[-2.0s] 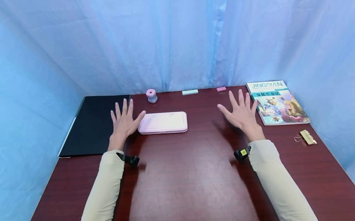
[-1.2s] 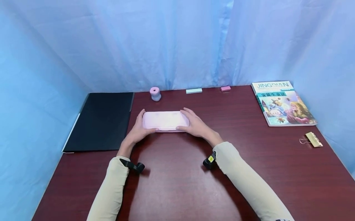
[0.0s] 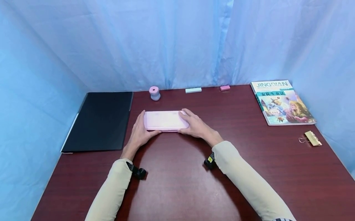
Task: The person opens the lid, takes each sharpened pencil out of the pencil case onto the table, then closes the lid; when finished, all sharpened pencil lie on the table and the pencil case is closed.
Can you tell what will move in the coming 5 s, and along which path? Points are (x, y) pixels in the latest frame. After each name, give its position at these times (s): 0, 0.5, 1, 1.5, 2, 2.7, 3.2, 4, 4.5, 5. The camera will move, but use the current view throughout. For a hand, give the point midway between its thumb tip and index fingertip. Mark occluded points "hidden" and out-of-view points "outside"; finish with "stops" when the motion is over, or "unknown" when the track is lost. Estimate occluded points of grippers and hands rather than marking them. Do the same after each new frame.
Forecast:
right hand: (182, 121) (181, 120) (181, 121) (182, 121) (181, 121) (181, 120) (190, 100) (181, 112) (180, 117) (179, 118)

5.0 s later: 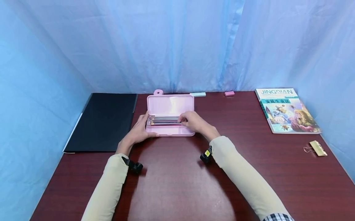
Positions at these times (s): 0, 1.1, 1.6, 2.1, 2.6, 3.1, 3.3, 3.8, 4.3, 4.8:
dark blue pencil: (169, 123) (226, 119) (226, 121) stops
red pencil: hidden hidden hidden hidden hidden hidden (169, 125) (170, 125) (171, 123) (211, 121)
right hand: (183, 122) (236, 119) (236, 121) (229, 114) (192, 116) (181, 123) (182, 123) (182, 125) (185, 123) (216, 121)

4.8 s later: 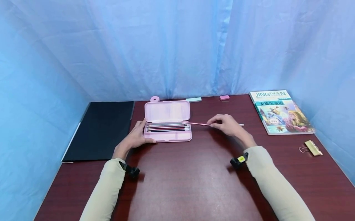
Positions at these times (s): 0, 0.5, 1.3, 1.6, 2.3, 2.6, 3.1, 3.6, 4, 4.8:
red pencil: (206, 125) (224, 130) (229, 132) stops
dark blue pencil: hidden hidden hidden hidden hidden hidden (166, 129) (178, 126) (207, 129) (229, 139)
right hand: (211, 124) (234, 129) (237, 129) (227, 124) (179, 127) (177, 128) (178, 129) (189, 125) (219, 128) (240, 137)

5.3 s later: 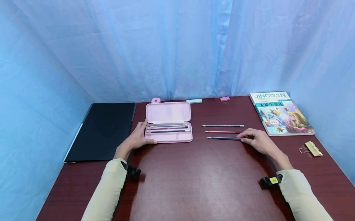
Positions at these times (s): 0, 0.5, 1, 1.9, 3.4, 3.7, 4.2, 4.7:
black striped pencil: hidden hidden hidden (167, 130) (229, 140) (233, 146) stops
right hand: (242, 138) (238, 133) (197, 126) (180, 130) (238, 139) (244, 144) (243, 145) (238, 139)

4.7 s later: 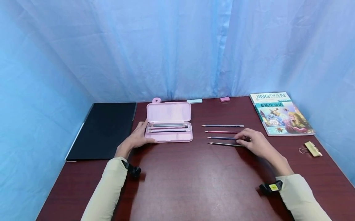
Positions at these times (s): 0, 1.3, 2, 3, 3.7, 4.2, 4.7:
dark blue pencil: hidden hidden (167, 130) (191, 129) (235, 148) (238, 154) (238, 153)
right hand: (238, 139) (180, 129) (180, 131) (202, 128) (246, 148) (249, 153) (249, 153)

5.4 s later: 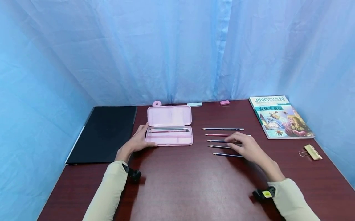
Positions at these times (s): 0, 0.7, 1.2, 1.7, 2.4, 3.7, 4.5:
light teal pencil: (169, 128) (169, 128) (170, 132) (172, 133) (171, 134) (236, 156) (239, 165)
right hand: (229, 142) (186, 129) (179, 130) (179, 132) (180, 134) (244, 157) (248, 164)

